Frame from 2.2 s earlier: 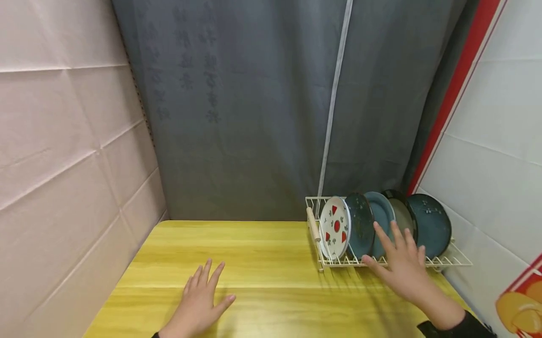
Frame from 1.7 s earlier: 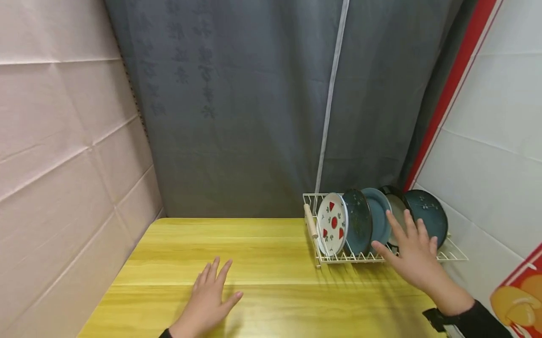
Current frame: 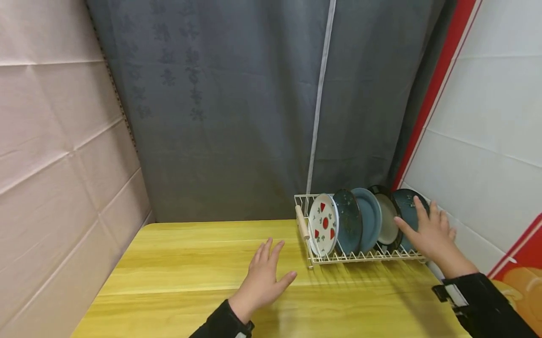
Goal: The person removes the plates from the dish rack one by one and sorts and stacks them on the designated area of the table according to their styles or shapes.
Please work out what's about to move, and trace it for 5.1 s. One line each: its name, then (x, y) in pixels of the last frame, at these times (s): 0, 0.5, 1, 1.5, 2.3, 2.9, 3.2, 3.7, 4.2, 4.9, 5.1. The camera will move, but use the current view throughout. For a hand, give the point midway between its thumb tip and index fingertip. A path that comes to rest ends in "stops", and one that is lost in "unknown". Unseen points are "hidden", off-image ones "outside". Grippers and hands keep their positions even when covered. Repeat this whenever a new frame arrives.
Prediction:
dark blue plate with white blossom pattern: (413, 219) (413, 219) (413, 219) (413, 219) (411, 218) (410, 219) (410, 217) (427, 203) (442, 189) (451, 178) (443, 181)
left hand: (292, 259) (313, 256) (323, 249) (332, 252) (338, 264) stops
right hand: (413, 208) (420, 206) (427, 202) (429, 203) (437, 209) (430, 217) (432, 216) (461, 206) (479, 195) (489, 189) (481, 191)

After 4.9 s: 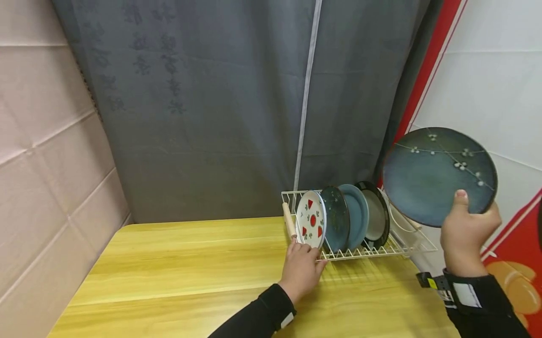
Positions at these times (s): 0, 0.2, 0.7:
dark blue plate with white blossom pattern: (440, 177) (432, 179) (402, 189)
right hand: (475, 186) (467, 189) (436, 195)

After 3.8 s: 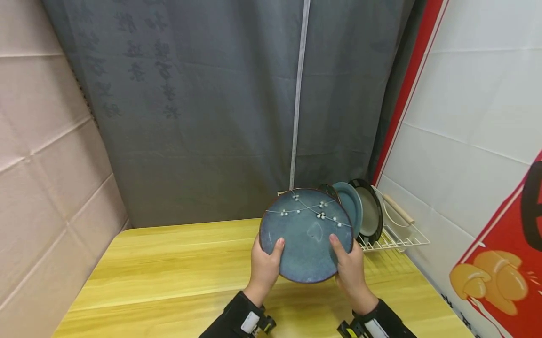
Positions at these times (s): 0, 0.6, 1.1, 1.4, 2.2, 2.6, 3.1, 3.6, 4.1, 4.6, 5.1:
dark blue plate with white blossom pattern: (306, 236) (300, 234) (288, 237) (276, 238) (212, 249) (183, 262) (155, 270) (135, 282) (127, 286) (124, 291) (125, 292)
left hand: (278, 233) (272, 234) (261, 238) (249, 240) (184, 257) (152, 275) (122, 286) (102, 304) (96, 309) (95, 318) (96, 323)
right hand: (338, 232) (356, 226) (374, 226) (378, 228) (377, 232) (372, 238) (366, 244) (364, 249) stops

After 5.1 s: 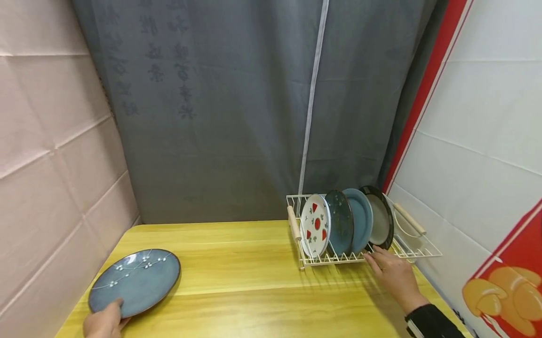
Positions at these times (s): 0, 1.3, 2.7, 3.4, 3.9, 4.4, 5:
left hand: (105, 312) (92, 328) (269, 245) (307, 251) (327, 262) stops
right hand: (371, 260) (370, 259) (371, 257) (370, 257) (371, 259) (372, 259) (372, 224)

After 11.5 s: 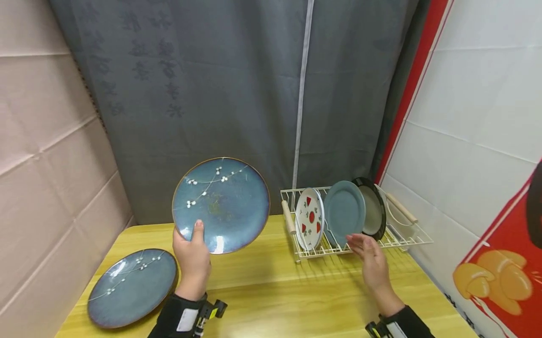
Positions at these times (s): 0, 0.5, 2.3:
blue blossom plate with golden rim: (221, 206) (176, 224) hidden
left hand: (192, 217) (144, 240) unknown
right hand: (364, 239) (357, 242) (341, 256)

